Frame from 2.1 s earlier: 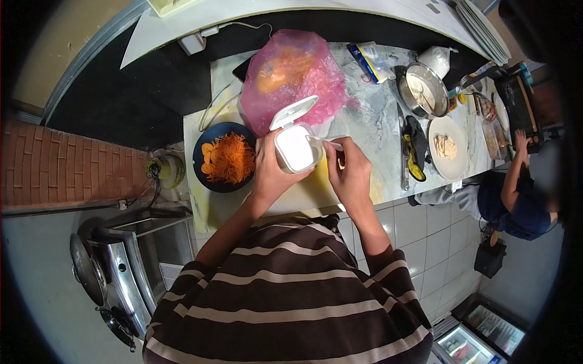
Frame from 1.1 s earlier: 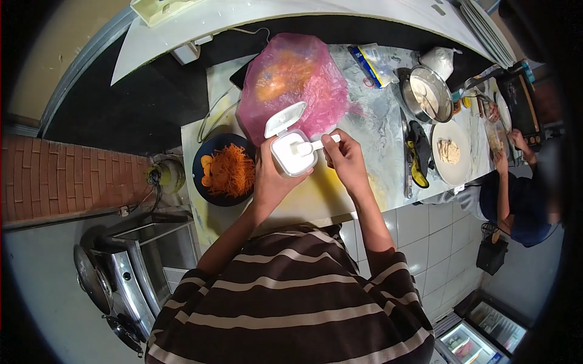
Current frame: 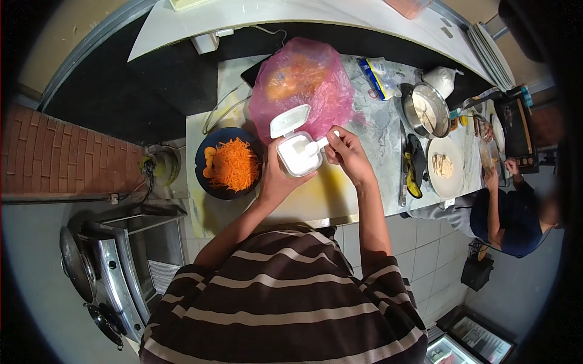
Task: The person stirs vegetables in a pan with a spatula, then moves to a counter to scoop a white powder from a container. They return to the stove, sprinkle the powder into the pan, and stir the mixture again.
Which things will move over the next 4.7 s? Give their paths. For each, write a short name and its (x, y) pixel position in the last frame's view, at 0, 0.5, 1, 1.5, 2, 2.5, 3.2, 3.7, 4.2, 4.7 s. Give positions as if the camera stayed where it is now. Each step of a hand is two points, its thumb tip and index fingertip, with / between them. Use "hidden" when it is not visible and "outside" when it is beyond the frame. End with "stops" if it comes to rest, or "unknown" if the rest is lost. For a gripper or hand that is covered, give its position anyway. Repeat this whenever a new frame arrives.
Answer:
white flip-lid seasoning container: (299, 154) (297, 153) (297, 153) (294, 155) (296, 154) (295, 154) (295, 153) (292, 155) (290, 157) (199, 253)
small white plastic spoon: (320, 144) (319, 142) (319, 144) (319, 145) (319, 146) (311, 142) (310, 137) (313, 137) (310, 139) (201, 237)
right hand: (328, 132)/(330, 145) (330, 131)/(329, 142) (330, 132)/(330, 145) (329, 132)/(329, 147) (329, 133)/(329, 149) (316, 127)/(320, 140) (317, 123)/(318, 135) (321, 122)/(324, 134) (317, 125)/(320, 140) (194, 227)/(212, 231)

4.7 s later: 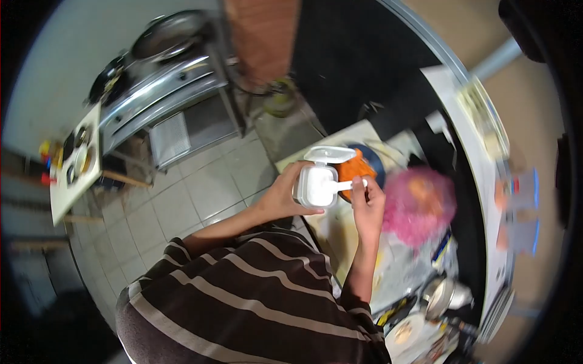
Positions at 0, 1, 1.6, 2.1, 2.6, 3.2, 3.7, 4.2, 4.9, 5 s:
white flip-lid seasoning container: (316, 186) (111, 174) (157, 208) (259, 254) (317, 273) (291, 257) (291, 263) (290, 263) (248, 251) (228, 239)
small white plastic spoon: (343, 186) (113, 157) (155, 209) (280, 274) (346, 280) (317, 263) (311, 267) (316, 266) (274, 253) (251, 239)
left hand: (319, 211)/(313, 164) (121, 185)/(104, 166) (161, 229)/(154, 188) (260, 274)/(256, 234) (315, 293)/(319, 254) (294, 279)/(289, 238) (293, 284)/(290, 244) (292, 284)/(287, 244) (254, 272)/(242, 231) (236, 262)/(222, 220)
right hand: (354, 178)/(354, 193) (111, 147)/(119, 158) (157, 206)/(165, 213) (289, 277)/(291, 279) (361, 282)/(354, 284) (329, 264)/(327, 268) (322, 267)/(320, 271) (330, 263)/(322, 272) (285, 248)/(285, 256) (262, 236)/(266, 244)

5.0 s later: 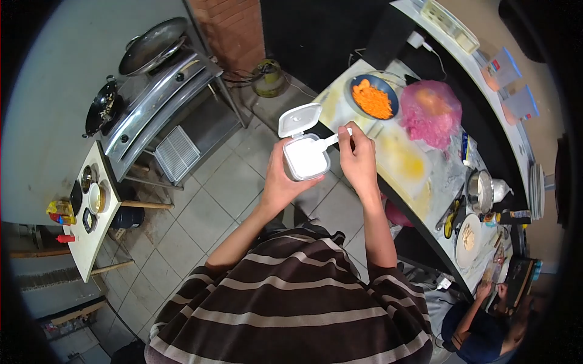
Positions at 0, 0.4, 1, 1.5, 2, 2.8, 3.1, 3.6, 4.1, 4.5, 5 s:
white flip-lid seasoning container: (305, 157) (194, 152) (127, 151) (107, 108) (95, 100) (88, 103) (87, 104) (88, 105) (83, 111) (77, 130) (75, 138)
small white plastic spoon: (332, 139) (204, 128) (127, 130) (108, 93) (100, 86) (88, 89) (86, 94) (88, 93) (89, 95) (91, 92) (89, 100)
left hand: (321, 178)/(294, 140) (209, 169)/(181, 142) (137, 157)/(120, 149) (115, 110)/(101, 110) (99, 104)/(92, 98) (92, 106)/(85, 102) (91, 106)/(84, 103) (93, 106)/(85, 104) (88, 111)/(80, 111) (82, 128)/(73, 132) (80, 136)/(72, 140)
right hand: (342, 127)/(345, 140) (206, 113)/(217, 122) (124, 119)/(133, 122) (106, 86)/(112, 87) (99, 79)/(103, 81) (87, 83)/(90, 85) (85, 90)/(88, 91) (87, 87)/(92, 89) (88, 89)/(91, 92) (90, 86)/(93, 89) (89, 99)/(90, 97)

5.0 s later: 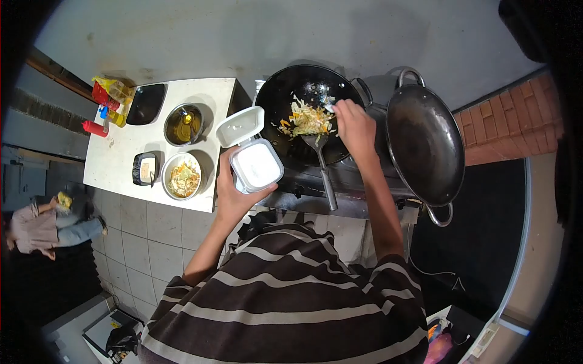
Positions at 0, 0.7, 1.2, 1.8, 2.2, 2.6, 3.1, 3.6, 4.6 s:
white flip-lid seasoning container: (256, 166) (293, 154) (299, 158) (291, 150) (294, 147) (295, 146) (295, 145) (294, 144) (256, 146)
small white plastic spoon: (331, 108) (322, 147) (322, 153) (324, 141) (329, 136) (333, 135) (328, 132) (325, 131) (340, 103)
left hand: (274, 186)/(240, 150) (307, 178)/(280, 136) (310, 184)/(288, 138) (304, 175)/(280, 130) (308, 172)/(285, 127) (308, 170)/(284, 126) (307, 169)/(284, 126) (306, 169)/(282, 125) (271, 167)/(244, 129)
right hand: (334, 110)/(339, 109) (331, 141)/(335, 147) (330, 147)/(333, 155) (334, 133)/(338, 140) (341, 127)/(341, 137) (345, 124)/(345, 134) (339, 122)/(341, 131) (334, 122)/(337, 130) (349, 102)/(353, 105)

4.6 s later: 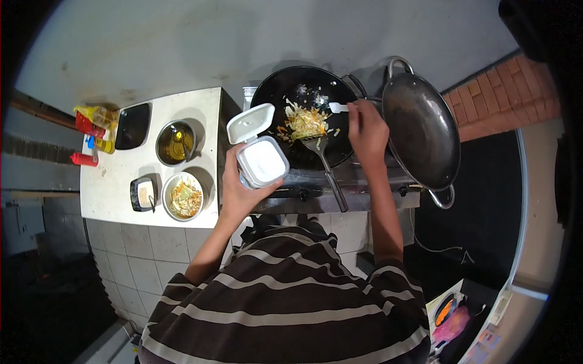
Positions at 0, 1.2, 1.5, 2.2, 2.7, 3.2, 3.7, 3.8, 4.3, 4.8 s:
white flip-lid seasoning container: (262, 162) (424, 359) (442, 355) (470, 341) (471, 342) (469, 340) (470, 340) (470, 340) (470, 340) (468, 347)
small white plastic spoon: (341, 107) (422, 356) (440, 355) (467, 341) (468, 341) (467, 338) (467, 338) (467, 338) (470, 338) hidden
left hand: (281, 182)/(247, 146) (406, 357)/(431, 340) (427, 355)/(448, 339) (458, 343)/(473, 326) (460, 343)/(474, 326) (457, 342)/(472, 325) (459, 342)/(473, 325) (459, 342)/(473, 325) (458, 342)/(472, 325) (454, 345)/(469, 329)
right hand: (351, 106)/(354, 108) (412, 361)/(416, 361) (434, 359)/(437, 358) (464, 346)/(466, 344) (464, 345)/(466, 344) (463, 343)/(465, 341) (464, 341)/(466, 340) (465, 342)/(467, 340) (468, 340)/(472, 338) (473, 342)/(475, 339)

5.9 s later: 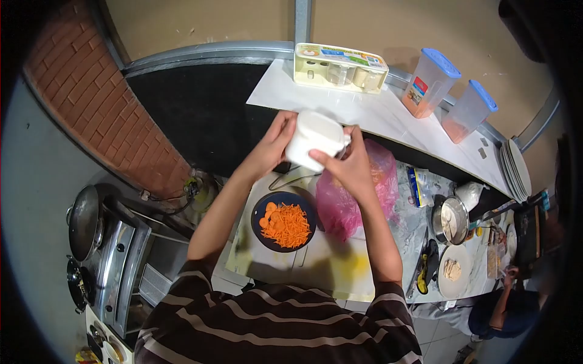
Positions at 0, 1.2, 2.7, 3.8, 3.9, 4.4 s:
white flip-lid seasoning container: (316, 140) (306, 71) (309, 93) stops
white lidded seasoning container with handle: (338, 75) (338, 75) (257, 262) (276, 288) stops
left hand: (291, 118)/(302, 121) (305, 62)/(302, 48) (255, 275)/(242, 259) (291, 307)/(255, 290) (290, 306)/(255, 290) (287, 303)/(254, 290)
right hand: (309, 151)/(337, 135) (304, 71)/(325, 66) (272, 295)/(266, 289) (295, 304)/(292, 280) (296, 301)/(292, 277) (289, 289)/(287, 276)

